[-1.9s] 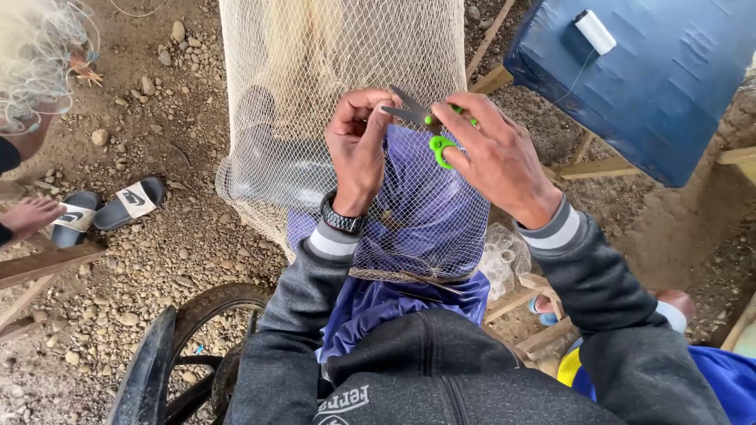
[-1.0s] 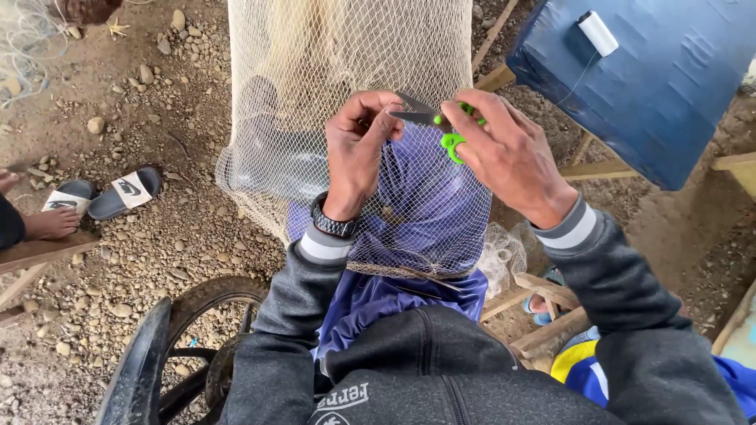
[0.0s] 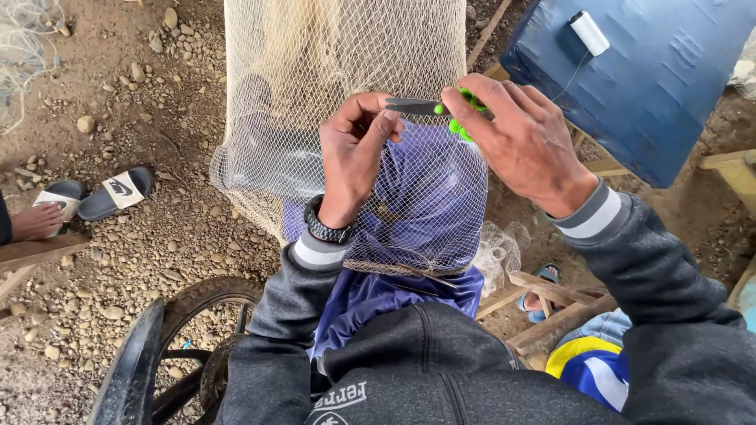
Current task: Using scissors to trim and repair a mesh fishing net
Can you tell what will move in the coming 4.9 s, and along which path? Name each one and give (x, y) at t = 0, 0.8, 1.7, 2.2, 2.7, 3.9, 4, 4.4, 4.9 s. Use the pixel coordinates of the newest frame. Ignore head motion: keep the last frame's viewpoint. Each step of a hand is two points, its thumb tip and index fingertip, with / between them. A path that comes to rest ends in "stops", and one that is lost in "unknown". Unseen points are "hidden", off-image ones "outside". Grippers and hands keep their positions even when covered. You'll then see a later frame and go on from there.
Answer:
green-handled scissors: (441, 109) (445, 111) (418, 167) (411, 162) (408, 149) (412, 183) (413, 186) (409, 194) (404, 200)
left hand: (390, 114)/(396, 105) (391, 116)/(398, 105) (381, 106)/(385, 105) (379, 108)/(383, 109) (377, 110)/(382, 113) (386, 85)/(390, 87) (387, 84)/(392, 84) (381, 79)/(399, 79) (390, 85)/(393, 89)
right hand: (459, 112)/(448, 94) (464, 118)/(453, 97) (420, 199)/(410, 164) (412, 190)/(405, 152) (423, 173)/(404, 135) (416, 207)/(408, 174) (414, 211)/(406, 177) (405, 226)/(405, 188) (401, 233)/(400, 197)

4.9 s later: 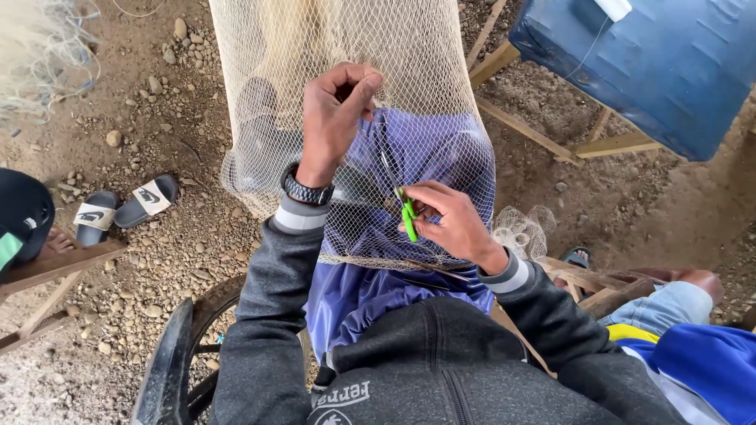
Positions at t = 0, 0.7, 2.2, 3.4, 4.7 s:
green-handled scissors: (402, 196) (392, 160) (386, 142) (384, 218) (389, 218)
left hand: (375, 80)/(379, 84) (359, 94)/(365, 100) (359, 104)/(362, 116) (389, 125)/(371, 93) (374, 104)/(385, 88)
right hand: (400, 229)/(397, 192) (388, 194)/(386, 158) (397, 165)/(384, 136) (386, 243)/(380, 211) (387, 250)/(383, 210)

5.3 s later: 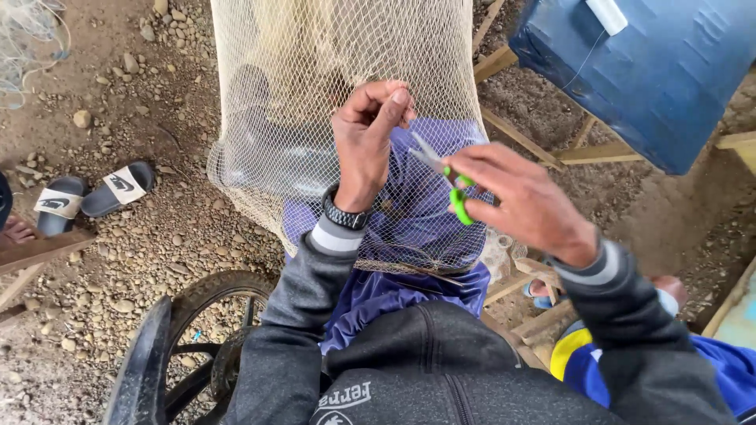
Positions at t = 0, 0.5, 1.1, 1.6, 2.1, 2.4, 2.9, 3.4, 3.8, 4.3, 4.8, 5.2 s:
green-handled scissors: (448, 172) (451, 130) (450, 128) (440, 127) (434, 126) (433, 126) (431, 142) (422, 158) (442, 128) (448, 120) (450, 125) (451, 127)
beige mesh fishing net: (347, 128) (340, 137) (334, 140) (332, 140) (332, 141) (331, 141) (333, 136) (347, 130) (349, 131) (347, 135) (344, 139) (345, 141)
left hand: (399, 101)/(402, 89) (395, 121)/(397, 104) (390, 123)/(394, 112) (387, 126)/(390, 113) (384, 127)/(386, 116) (385, 129)/(386, 116) (382, 119)/(387, 106) (389, 92)/(394, 96) (399, 105)/(404, 101) (402, 124)/(408, 113) (398, 131)/(406, 124) (400, 131)/(407, 125)
right hand: (456, 200)/(446, 164) (483, 160)/(455, 118) (485, 164)/(457, 119) (477, 162)/(447, 119) (470, 158)/(438, 116) (467, 158)/(438, 118) (459, 171)/(435, 135) (425, 189)/(415, 154) (459, 150)/(446, 116) (462, 127)/(454, 97) (462, 130)/(457, 105) (461, 133)/(460, 108)

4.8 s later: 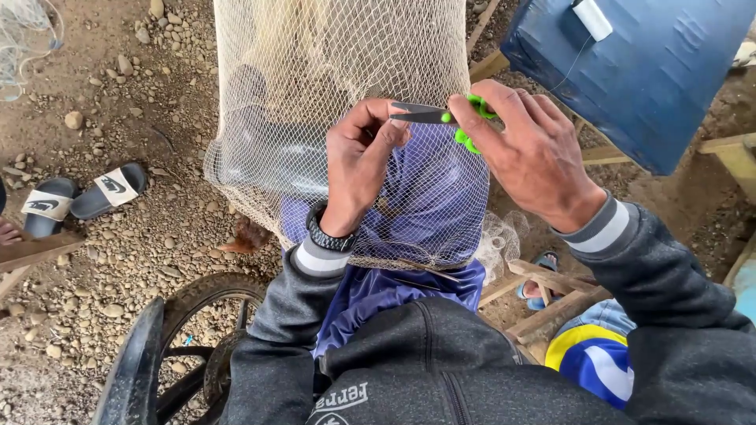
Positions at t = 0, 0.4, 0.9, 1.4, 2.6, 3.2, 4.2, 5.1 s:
green-handled scissors: (448, 117) (448, 119) (444, 154) (417, 168) (413, 166) (416, 161) (406, 161) (403, 155)
beige mesh fishing net: (345, 130) (346, 132) (346, 128) (352, 127) (351, 120) (357, 115) (354, 123) (353, 125)
left hand: (398, 122)/(406, 115) (400, 122)/(407, 116) (396, 114)/(399, 114) (384, 113)/(387, 115) (379, 104)/(382, 105) (389, 91)/(390, 88) (377, 121)/(378, 129) (379, 125)/(379, 132)
right hand: (459, 122)/(454, 97) (458, 125)/(457, 100) (445, 173)/(439, 141) (419, 192)/(415, 159) (421, 189)/(409, 157) (414, 187)/(410, 155) (410, 184)/(402, 152) (416, 176)/(402, 144)

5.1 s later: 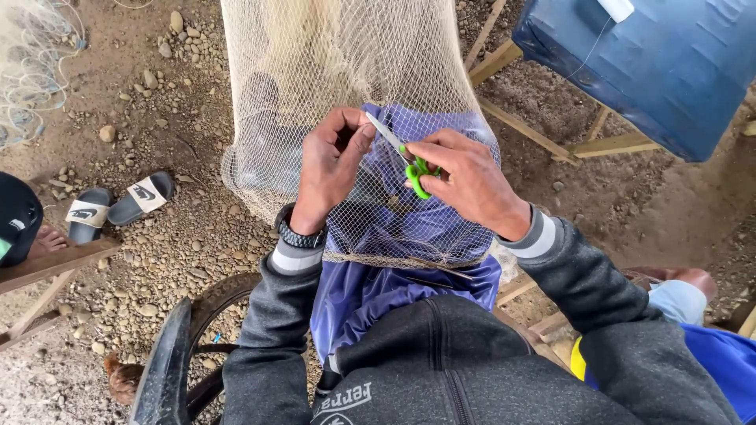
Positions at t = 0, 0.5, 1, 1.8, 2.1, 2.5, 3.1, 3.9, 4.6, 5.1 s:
green-handled scissors: (405, 155) (407, 193) (406, 207) (396, 220) (403, 199) (401, 161) (399, 158) (397, 158) (397, 158) (400, 188)
beige mesh fishing net: (352, 128) (354, 125) (358, 118) (356, 141) (357, 139) (357, 140) (357, 139) (359, 142) (358, 141) (357, 136)
left hand: (377, 126)/(378, 133) (377, 104)/(382, 113) (374, 87)/(385, 77) (379, 105)/(388, 101) (373, 106)/(381, 107) (376, 112)/(378, 115) (375, 120)/(379, 123) (370, 132)/(373, 129) (371, 132)/(375, 130) (373, 106)/(379, 106)
right hand: (419, 175)/(404, 144) (415, 217)/(406, 185) (416, 228)/(406, 198) (400, 249)/(396, 215) (403, 230)/(401, 195) (401, 188)/(399, 159) (406, 181)/(399, 156) (405, 178)/(398, 150) (406, 179)/(399, 151) (400, 213)/(403, 176)

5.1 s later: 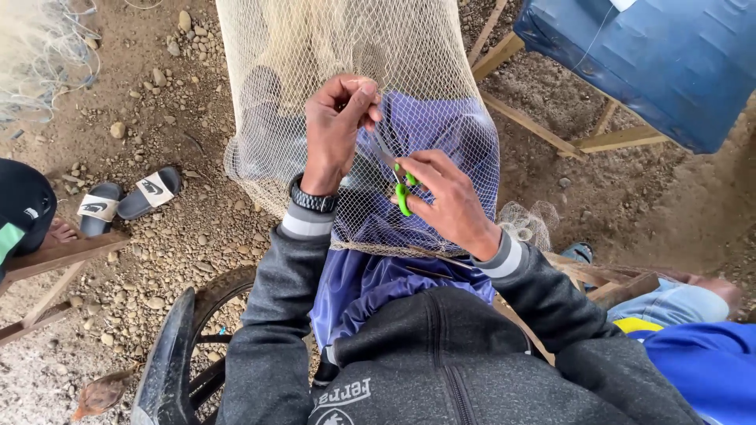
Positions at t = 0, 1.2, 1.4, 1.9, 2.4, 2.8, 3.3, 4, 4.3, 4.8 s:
green-handled scissors: (396, 172) (386, 214) (385, 215) (391, 209) (393, 208) (404, 189) (403, 151) (401, 145) (400, 142) (396, 137)
beige mesh fishing net: (352, 118) (351, 125) (351, 127) (351, 127) (351, 127) (353, 131) stops
left hand: (368, 88)/(374, 88) (390, 86)/(394, 80) (385, 88)/(390, 83) (386, 86)/(394, 78) (401, 92)/(399, 85) (383, 96)/(389, 98) (380, 99)/(385, 101) (372, 101)/(380, 110) (373, 104)/(380, 110) (371, 109)/(379, 119)
right hand: (396, 198)/(399, 160) (387, 239)/(385, 202) (386, 239)/(383, 206) (389, 237)/(391, 202) (392, 236)/(393, 200) (399, 217)/(404, 185) (396, 185)/(403, 148) (397, 177)/(401, 143) (397, 173)/(401, 140) (395, 168)/(397, 131)

